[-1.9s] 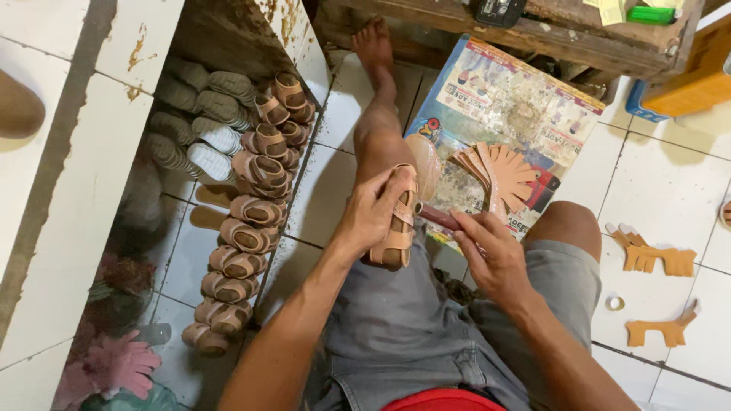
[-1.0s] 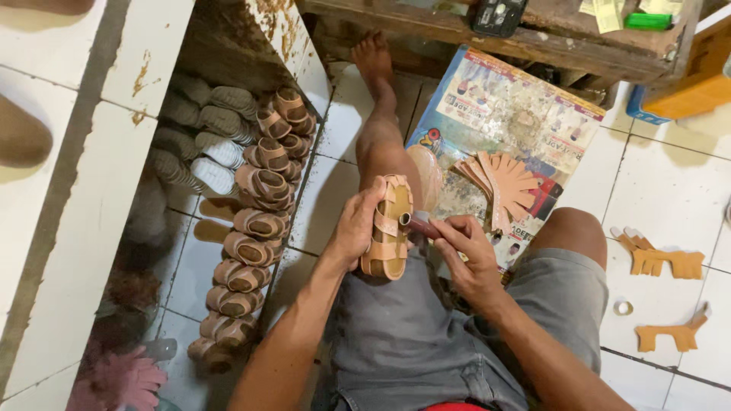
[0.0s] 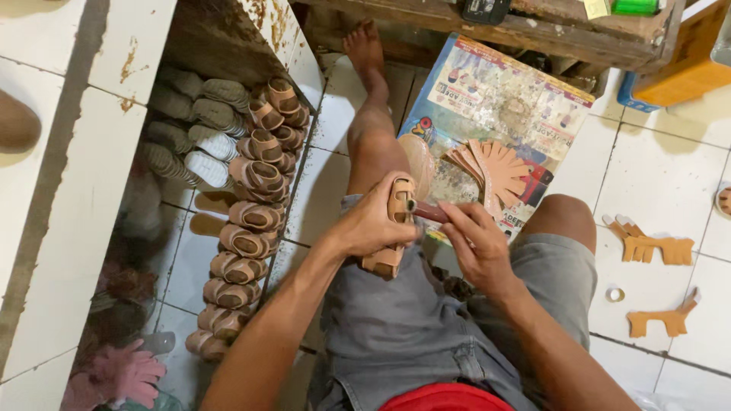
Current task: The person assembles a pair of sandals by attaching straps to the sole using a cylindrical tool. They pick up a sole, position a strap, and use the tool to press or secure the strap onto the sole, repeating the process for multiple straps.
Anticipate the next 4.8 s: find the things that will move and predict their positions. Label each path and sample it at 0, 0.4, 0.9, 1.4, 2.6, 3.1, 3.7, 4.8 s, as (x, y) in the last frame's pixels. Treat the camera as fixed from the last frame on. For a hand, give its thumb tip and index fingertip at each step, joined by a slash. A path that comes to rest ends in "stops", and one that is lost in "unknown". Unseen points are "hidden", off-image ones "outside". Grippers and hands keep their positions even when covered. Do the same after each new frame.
tan strapped sandal on a last: (393, 225) (392, 225) (392, 225) (391, 227) (391, 195) (402, 201) (384, 201) (396, 220)
maroon cylindrical tool with white tip: (436, 213) (436, 215) (441, 215) (400, 213) (442, 199) (428, 217) (423, 219) (437, 221)
left hand: (412, 233)/(412, 189) (412, 232)/(413, 189) (411, 232)/(411, 189) (407, 231)/(414, 186) (409, 229)/(406, 172) (413, 237)/(413, 179) (404, 234)/(403, 175) (408, 239)/(410, 189)
right hand: (445, 223)/(441, 198) (445, 225)/(442, 199) (446, 226)/(443, 200) (421, 230)/(418, 208) (448, 213)/(447, 187) (443, 226)/(443, 201) (430, 228)/(425, 203) (442, 230)/(438, 206)

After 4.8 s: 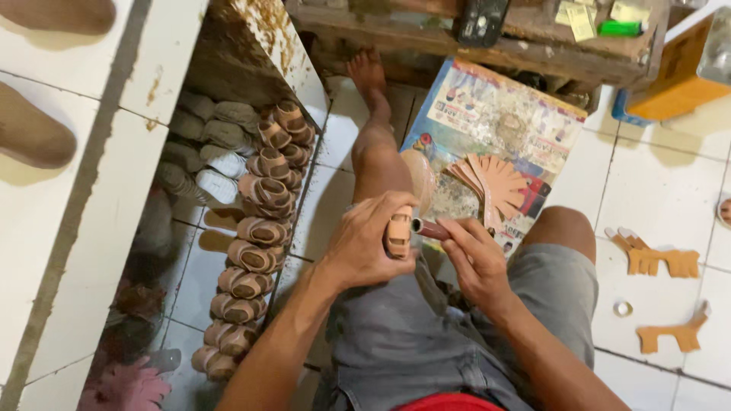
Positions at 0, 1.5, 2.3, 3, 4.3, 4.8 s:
tan strapped sandal on a last: (399, 231) (362, 219) (398, 231) (407, 243) (376, 224) (376, 219)
maroon cylindrical tool with white tip: (439, 232) (410, 222) (446, 241) (457, 258) (477, 242) (411, 246)
left hand: (411, 249)/(412, 200) (392, 242)/(380, 189) (387, 206)/(399, 205) (397, 212)/(412, 212) (354, 199)/(366, 186) (364, 192)/(352, 176)
right hand: (444, 241)/(440, 217) (418, 234)/(411, 213) (457, 257)/(455, 230) (465, 270)/(462, 245) (484, 258)/(481, 234) (425, 253)/(416, 231)

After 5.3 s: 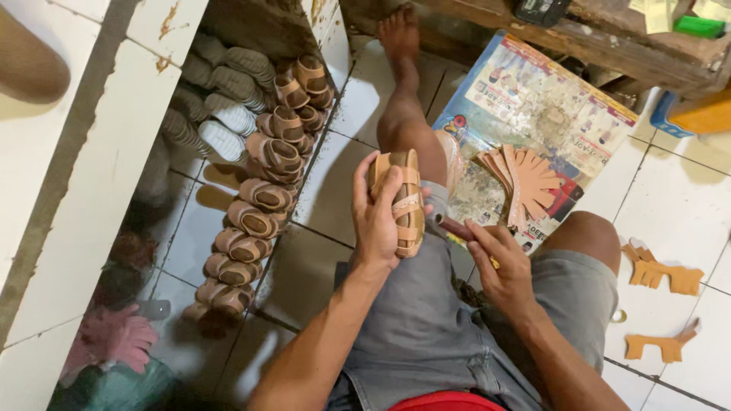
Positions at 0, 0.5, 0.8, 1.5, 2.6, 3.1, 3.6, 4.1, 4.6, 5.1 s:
tan strapped sandal on a last: (402, 203) (406, 208) (406, 211) (406, 220) (406, 220) (434, 247) (436, 267) (391, 201) (241, 186) (257, 186)
maroon cylindrical tool with white tip: (461, 231) (450, 224) (455, 222) (451, 204) (449, 201) (502, 239) (486, 245) (467, 261) (618, 237) (586, 157)
brown wooden shoe last: (25, 62) (25, 62) (25, 62) (25, 62) (25, 62) (25, 62) (25, 62) (25, 62) (25, 62) outside
left hand: (394, 169)/(381, 151) (405, 175)/(393, 151) (409, 179)/(396, 154) (412, 188)/(402, 160) (415, 187)/(403, 157) (476, 246)/(467, 196) (471, 309)/(478, 209) (371, 226)/(352, 184) (248, 145)/(223, 162) (284, 148)/(255, 140)
right hand: (468, 240)/(464, 215) (460, 238)/(459, 210) (466, 231)/(463, 206) (464, 216)/(460, 190) (459, 213)/(459, 189) (486, 259)/(465, 266) (472, 280)/(474, 280) (445, 277)/(472, 220) (591, 245)/(588, 234) (575, 163)/(588, 139)

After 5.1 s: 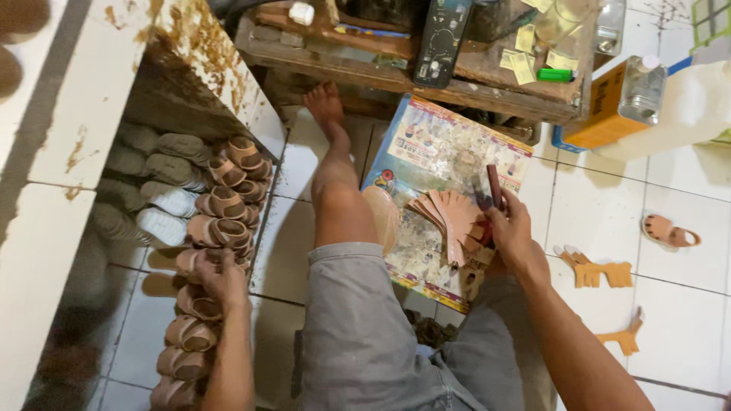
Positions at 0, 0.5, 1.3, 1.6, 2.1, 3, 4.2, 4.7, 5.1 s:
maroon cylindrical tool with white tip: (496, 192) (471, 185) (484, 195) stops
brown wooden shoe last: outside outside (455, 307) (470, 338) (474, 309) (468, 314) (441, 270) (452, 223) (478, 278)
tan oval insole: (382, 218) (382, 218) (382, 218) (385, 214) (384, 247) (445, 278) hidden hidden hidden
tan fan-shaped strap piece: (460, 221) (460, 221) (460, 221) (460, 221) (460, 221) (460, 221) (457, 215) (543, 228) (532, 289)
left hand: (220, 230)/(190, 226) outside (421, 218)/(402, 200) (402, 201)/(375, 173) (390, 231)/(398, 220) (513, 386)/(444, 268) (467, 282)/(431, 234) (474, 219)/(438, 194) (524, 340)/(477, 232)
right hand: (486, 200)/(493, 178) (461, 194)/(483, 169) (472, 301)/(451, 293) (494, 345)/(466, 324) (493, 325)/(477, 288) (481, 357)/(514, 324) (445, 226)/(460, 208) (552, 237)/(554, 223) (489, 324)/(524, 297)

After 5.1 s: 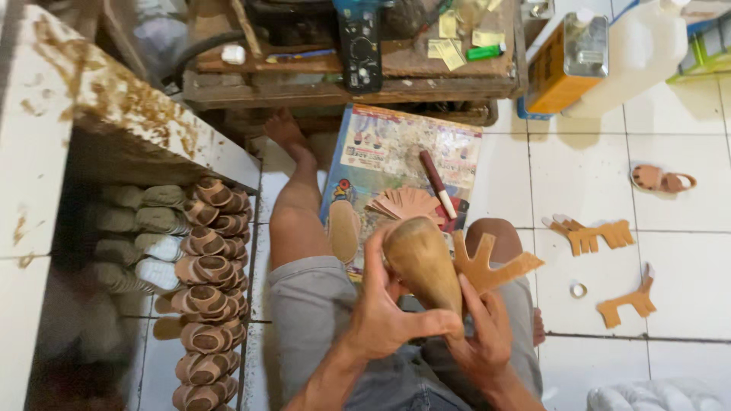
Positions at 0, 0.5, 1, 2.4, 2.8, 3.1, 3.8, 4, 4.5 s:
brown wooden shoe last: (424, 267) (415, 289) (419, 384) outside outside outside outside outside outside
tan fan-shaped strap piece: (489, 267) (480, 277) (405, 332) outside outside outside outside outside outside
left hand: (445, 320)/(399, 223) (432, 345)/(389, 241) outside/(403, 294) outside outside outside outside outside outside
right hand: (443, 310)/(466, 277) (453, 327)/(464, 289) (429, 356)/(428, 337) outside outside outside outside outside outside

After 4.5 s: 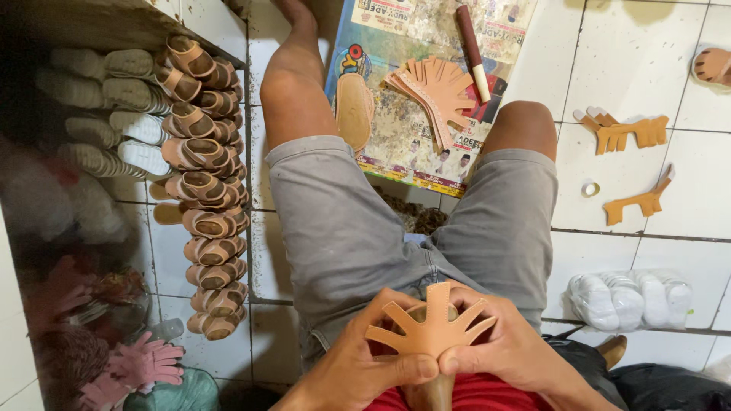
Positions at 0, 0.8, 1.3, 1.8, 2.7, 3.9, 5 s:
brown wooden shoe last: (433, 372) (428, 380) (430, 379) (408, 389) (398, 391) (470, 375) (440, 356)
tan oval insole: hidden hidden hidden (392, 322) (375, 340) (480, 316) hidden
tan fan-shaped strap piece: (432, 330) (423, 339) (430, 329) (389, 352) (366, 372) (497, 341) (459, 307)
left hand: (427, 369)/(424, 319) (417, 352)/(409, 317) (424, 362)/(420, 316) (378, 378)/(372, 319) (364, 393)/(366, 337) (462, 371)/(444, 338) (402, 309)/(415, 306)
right hand: (446, 364)/(431, 325) (460, 368)/(439, 303) (442, 360)/(430, 333) (436, 359)/(432, 354) (423, 369)/(414, 363) (521, 369)/(477, 316) (477, 328)/(456, 276)

